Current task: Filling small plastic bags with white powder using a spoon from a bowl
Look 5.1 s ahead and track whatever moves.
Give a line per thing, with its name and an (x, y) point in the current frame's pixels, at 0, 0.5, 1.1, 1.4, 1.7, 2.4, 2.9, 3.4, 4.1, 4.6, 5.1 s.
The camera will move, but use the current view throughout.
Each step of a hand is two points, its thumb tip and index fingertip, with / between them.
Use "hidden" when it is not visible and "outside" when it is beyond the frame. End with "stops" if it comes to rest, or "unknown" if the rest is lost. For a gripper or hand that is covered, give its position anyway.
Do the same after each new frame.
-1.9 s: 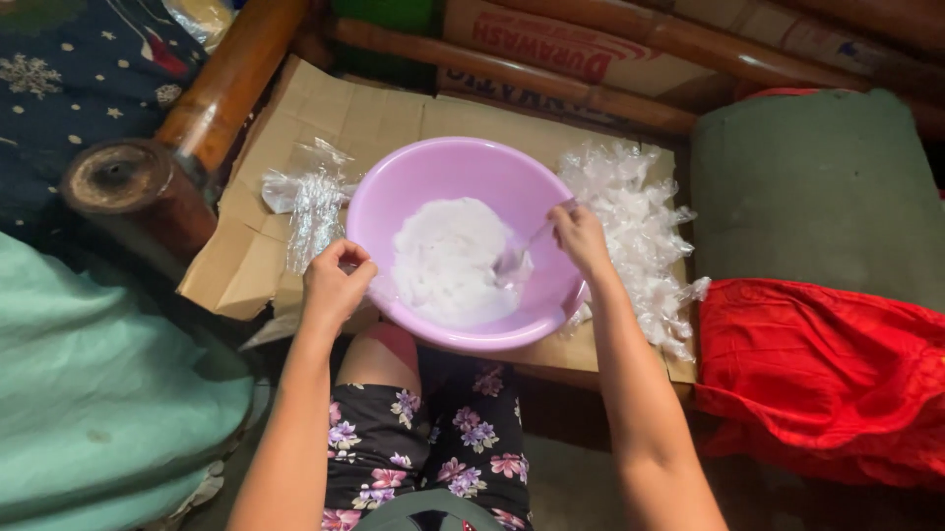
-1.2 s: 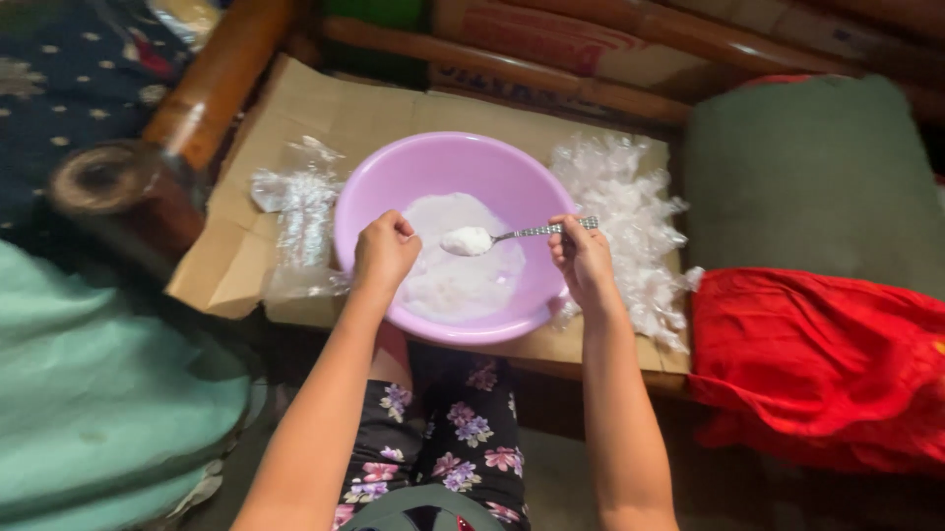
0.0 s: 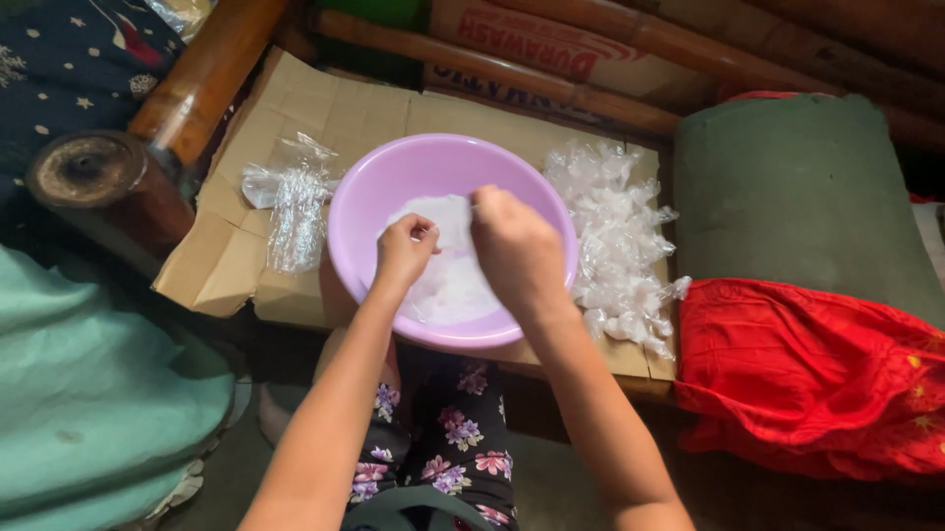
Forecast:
metal spoon: (470, 224) (467, 297) (467, 297) (467, 297) (467, 297) (467, 297) (467, 297) (467, 297) (467, 297) (467, 297) (450, 295)
small clear plastic bag: (425, 273) (421, 221) (468, 174) (435, 223) (462, 262) (443, 238) (446, 255) (452, 274) (551, 239) hidden hidden
left hand: (434, 232)/(434, 231) (419, 186)/(419, 178) (441, 224)/(436, 225) (425, 187)/(427, 182) (456, 270)/(467, 260) (437, 233)/(425, 219) (448, 256)/(442, 238) (446, 263)/(455, 242) (471, 316)/(458, 298) (412, 361)/(395, 329) (426, 359)/(408, 325)
right hand: (480, 207)/(480, 209) (426, 287)/(438, 234) (474, 148)/(472, 148) (451, 250)/(455, 248) (441, 227)/(440, 217) (473, 218)/(490, 193) (449, 268)/(455, 269) (458, 263)/(454, 248) (581, 229)/(570, 235) (549, 235)/(555, 221) (407, 313)/(402, 309)

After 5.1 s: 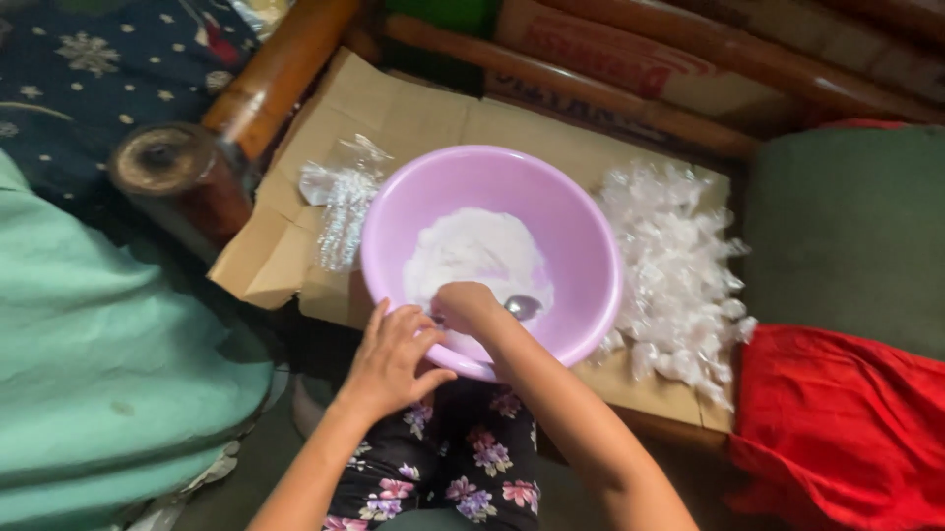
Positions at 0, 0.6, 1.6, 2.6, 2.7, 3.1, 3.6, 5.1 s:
metal spoon: (487, 313) (461, 265) hidden (539, 268) (543, 262) (503, 252) (544, 260) (474, 297)
small clear plastic bag: hidden (342, 241) (466, 255) (212, 193) (297, 202) (353, 249) (418, 244) (466, 234)
left hand: (457, 377)/(442, 339) (330, 252)/(323, 253) (474, 240)/(454, 247) (168, 185)/(176, 171) (273, 189)/(280, 189) (417, 238)/(414, 237) (475, 247)/(474, 247) (455, 242)/(454, 225)
right hand: (442, 323)/(437, 318) (458, 270)/(458, 257) (478, 249)/(479, 247) (565, 217)/(551, 232) (589, 214)/(575, 224) (556, 230)/(540, 244) (617, 239)/(594, 250) (493, 244)/(491, 205)

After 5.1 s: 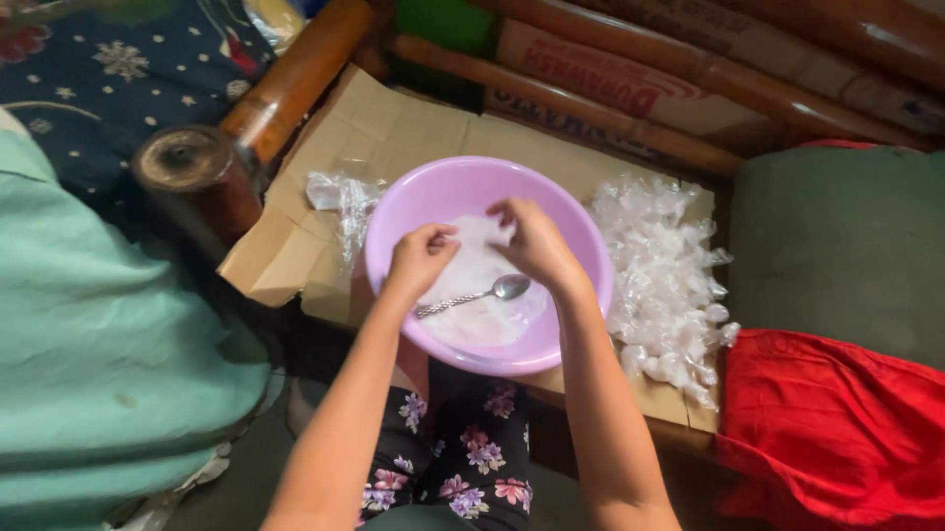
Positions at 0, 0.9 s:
small clear plastic bag: (467, 239) (503, 261)
left hand: (456, 247)/(455, 230) (503, 264)/(513, 246)
right hand: (492, 247)/(492, 210) (487, 287)/(485, 281)

